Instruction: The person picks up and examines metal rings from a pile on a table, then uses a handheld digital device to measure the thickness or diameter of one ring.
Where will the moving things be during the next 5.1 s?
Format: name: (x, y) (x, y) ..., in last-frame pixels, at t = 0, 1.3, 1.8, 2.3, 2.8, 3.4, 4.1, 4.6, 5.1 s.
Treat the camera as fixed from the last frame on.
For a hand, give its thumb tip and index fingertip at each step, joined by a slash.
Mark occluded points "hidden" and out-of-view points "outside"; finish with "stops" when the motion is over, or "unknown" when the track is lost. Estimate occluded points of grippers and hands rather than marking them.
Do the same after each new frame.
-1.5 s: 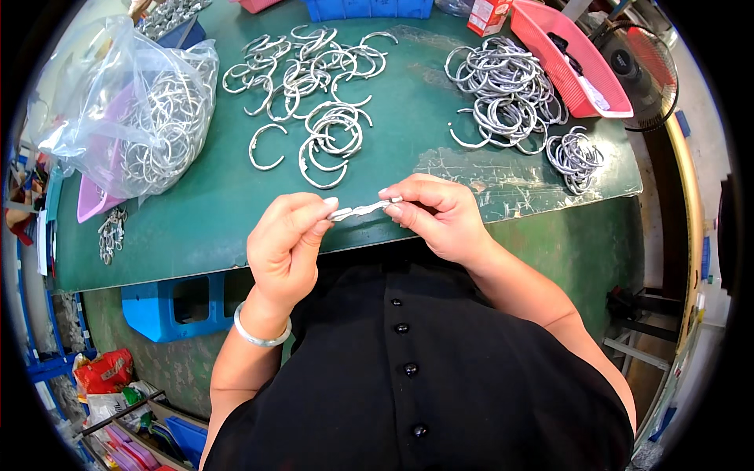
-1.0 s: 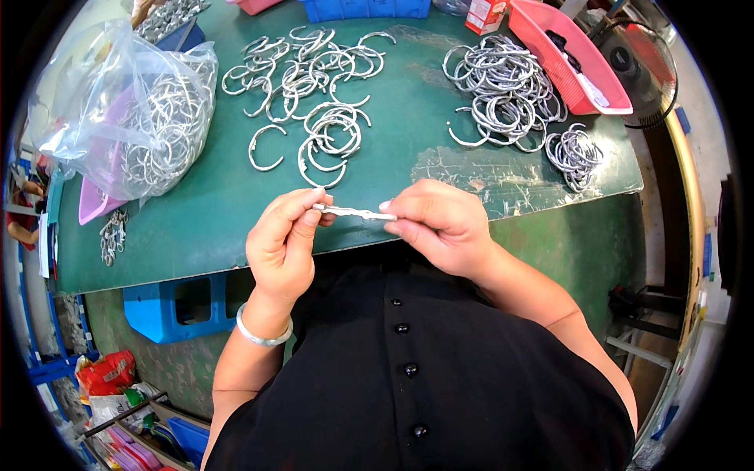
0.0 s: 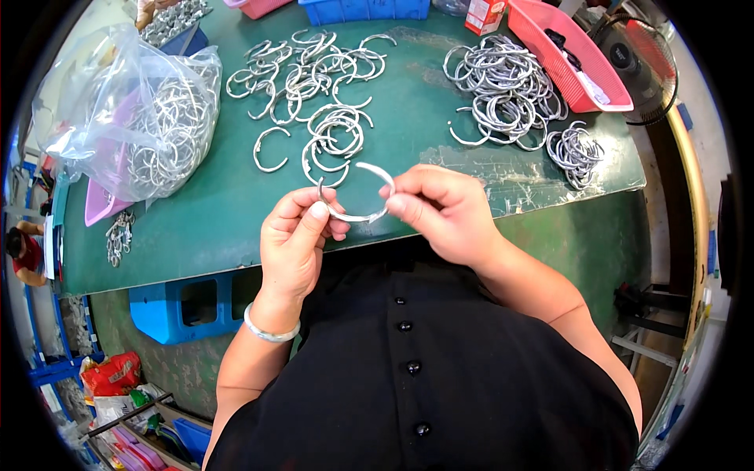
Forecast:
open silver metal ring: (356, 194) (351, 195) (352, 197) (353, 199) (353, 196) (358, 183) (348, 193) (87, 124) hidden
left hand: (321, 204)/(330, 192) (311, 179)/(328, 183) (316, 179)/(330, 181) (317, 180)/(332, 182) (313, 173)/(332, 171) (350, 208)/(331, 154) (333, 202)/(323, 162) (122, 128)/(60, 87) (177, 133)/(169, 119)
right hand: (392, 202)/(389, 197) (384, 210)/(374, 175) (381, 217)/(373, 177) (380, 220)/(373, 180) (379, 212)/(371, 185) (380, 204)/(379, 174) (373, 217)/(372, 179) (382, 213)/(371, 185) (376, 215)/(365, 204)

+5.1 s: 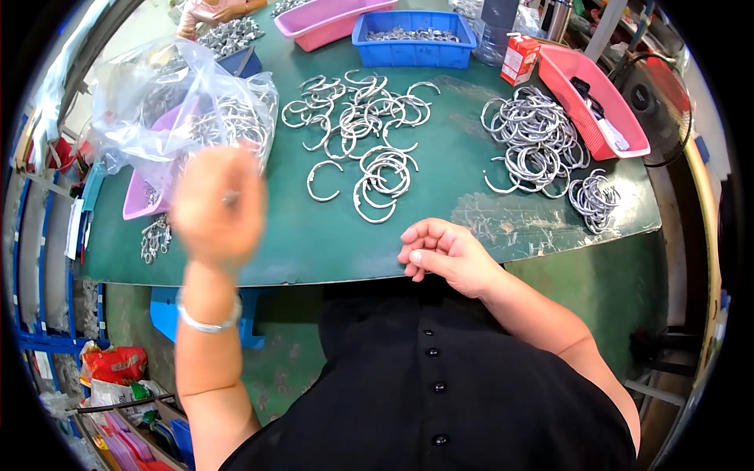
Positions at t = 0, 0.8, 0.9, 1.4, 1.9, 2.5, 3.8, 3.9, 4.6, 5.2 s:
open silver metal ring: (375, 201) (368, 242) (374, 251) (393, 229) (393, 229) (392, 228) (409, 241) (410, 241) (385, 252) (384, 238)
left hand: (248, 158)/(243, 144) (386, 230)/(389, 238) (399, 242)/(401, 251) (354, 225)/(385, 232) (355, 228)/(376, 229) (354, 227)/(375, 228) (379, 251)/(387, 235) (380, 252)/(388, 236) (373, 246)/(382, 232) (353, 248)/(363, 248)
right hand: (415, 253)/(405, 241) (409, 241)/(398, 222) (409, 239)/(394, 224) (422, 217)/(416, 224) (424, 216)/(415, 225) (417, 233)/(411, 228) (425, 235)/(416, 212) (425, 236)/(416, 211) (409, 274)/(404, 251) (416, 250)/(409, 226)

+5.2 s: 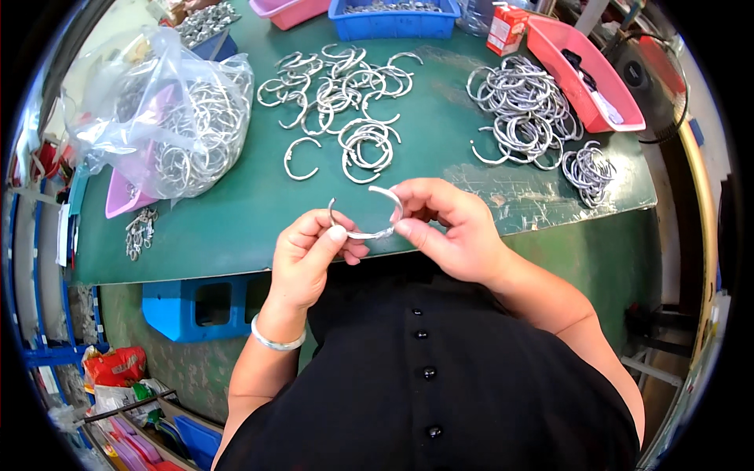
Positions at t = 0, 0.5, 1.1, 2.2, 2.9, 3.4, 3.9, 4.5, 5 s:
open silver metal ring: (366, 213) (74, 114) hidden hidden hidden hidden hidden hidden hidden
open silver metal ring: (303, 159) (303, 159) (307, 188) (373, 209) (357, 221) (314, 315) (273, 354) (232, 335) (237, 329)
left hand: (336, 225)/(346, 225) (61, 168)/(75, 143) (251, 209)/(251, 204) (346, 231)/(336, 195) (338, 233)/(332, 206) (309, 322)/(298, 303) (273, 356)/(268, 342) (238, 338)/(237, 329) unknown
right hand: (402, 225)/(394, 199) (334, 189)/(324, 174) (338, 206)/(332, 201) (408, 190)/(403, 178) (394, 229)/(384, 194) (342, 299)/(317, 275) (297, 337)/(271, 321) (254, 317)/(236, 306) (259, 316)/(240, 304)

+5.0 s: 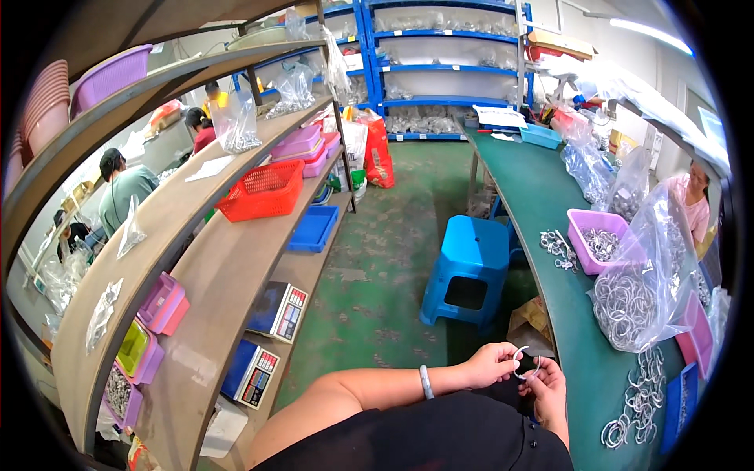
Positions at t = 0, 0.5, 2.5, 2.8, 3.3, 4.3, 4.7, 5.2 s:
open silver metal ring: (527, 361) (529, 359) (532, 362) (532, 367) (534, 371) (536, 376) (538, 377) (567, 389)
right hand: (529, 377)/(536, 361) (531, 373)/(538, 356) (533, 377)/(539, 360) (533, 380)/(540, 363) (535, 386)/(543, 369) (536, 389)/(544, 373) (538, 390)/(546, 374) (569, 407)/(577, 390)

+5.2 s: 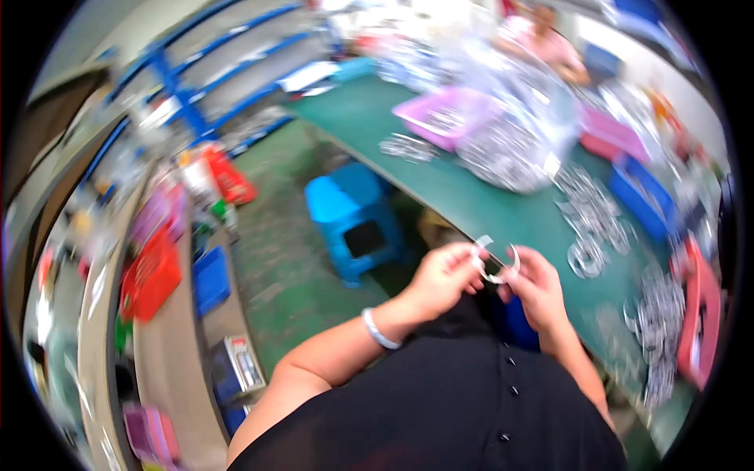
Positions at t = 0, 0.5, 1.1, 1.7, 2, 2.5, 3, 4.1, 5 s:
open silver metal ring: (496, 260) (563, 279) (564, 278) (565, 279) (566, 278) (571, 275) (570, 273) (557, 267) (597, 306)
left hand: (481, 262)/(489, 257) (551, 264)/(560, 269) (552, 259)/(562, 267) (556, 259)/(564, 268) (561, 261)/(567, 268) (564, 272)/(570, 264) (561, 270)/(568, 263) (552, 259)/(559, 259) (473, 232)/(474, 235)
right hand: (512, 274)/(509, 254) (582, 298)/(580, 278) (584, 293)/(580, 278) (584, 290)/(578, 282) (585, 289)/(577, 281) (592, 283)/(588, 272) (591, 281)/(590, 269) (575, 282)/(587, 256) (608, 310)/(607, 299)

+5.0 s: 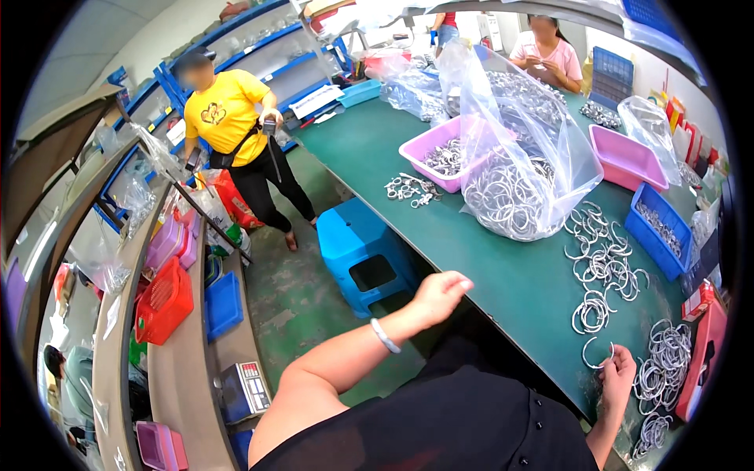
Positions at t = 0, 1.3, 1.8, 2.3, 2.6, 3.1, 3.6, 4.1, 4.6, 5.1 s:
black power bank with digital display: (270, 125) (489, 260) (523, 287) (539, 306) (538, 309) (540, 283) (611, 289) (610, 282) (593, 272) (584, 263)
short black cable: hidden (517, 292) hidden hidden hidden (610, 355) (655, 409) hidden (636, 359) (634, 357)
left hand: (468, 287)/(470, 288) (428, 240)/(480, 236) (506, 274)/(519, 260) (536, 309)/(552, 284) (530, 319)/(553, 287) (545, 302)/(570, 272) (618, 279)/(636, 281) (615, 267)/(634, 275) (601, 258)/(623, 265) (603, 255)/(627, 260)
right hand: (608, 360)/(610, 349) (499, 298)/(524, 245) (546, 321)/(565, 271) (569, 350)/(611, 299) (573, 353)/(623, 304) (587, 368)/(627, 321) unknown

